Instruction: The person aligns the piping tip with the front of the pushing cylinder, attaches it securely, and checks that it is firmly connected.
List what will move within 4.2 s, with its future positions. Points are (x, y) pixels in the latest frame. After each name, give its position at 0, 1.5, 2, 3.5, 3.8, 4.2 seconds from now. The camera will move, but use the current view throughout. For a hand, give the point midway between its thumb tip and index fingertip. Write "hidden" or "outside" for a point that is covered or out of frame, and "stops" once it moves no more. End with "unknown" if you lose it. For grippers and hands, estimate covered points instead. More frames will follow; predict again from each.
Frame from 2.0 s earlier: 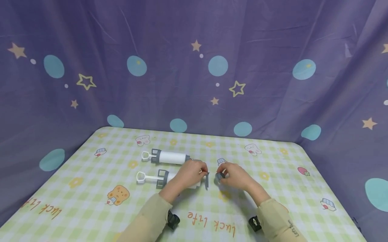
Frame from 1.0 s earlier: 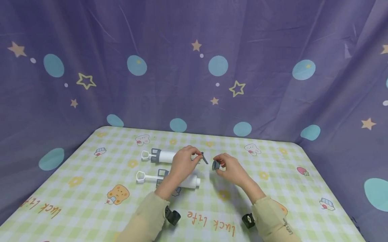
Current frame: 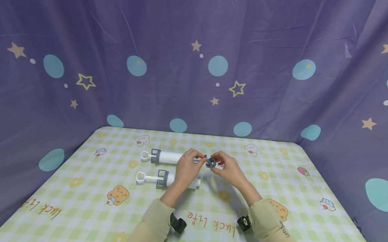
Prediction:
white icing syringe cylinder with plunger: (172, 179) (172, 179) (172, 179) (174, 175) (176, 174) (179, 169)
slim gray piping tip: (209, 161) (214, 164) (218, 168) (221, 172) stops
gray coupler ring: (211, 163) (212, 164) (215, 168) (215, 173) stops
left hand: (201, 159) (201, 166) (193, 175) (188, 177) (190, 174) (195, 171)
right hand: (206, 163) (207, 164) (210, 167) (210, 172) (209, 172) (207, 171)

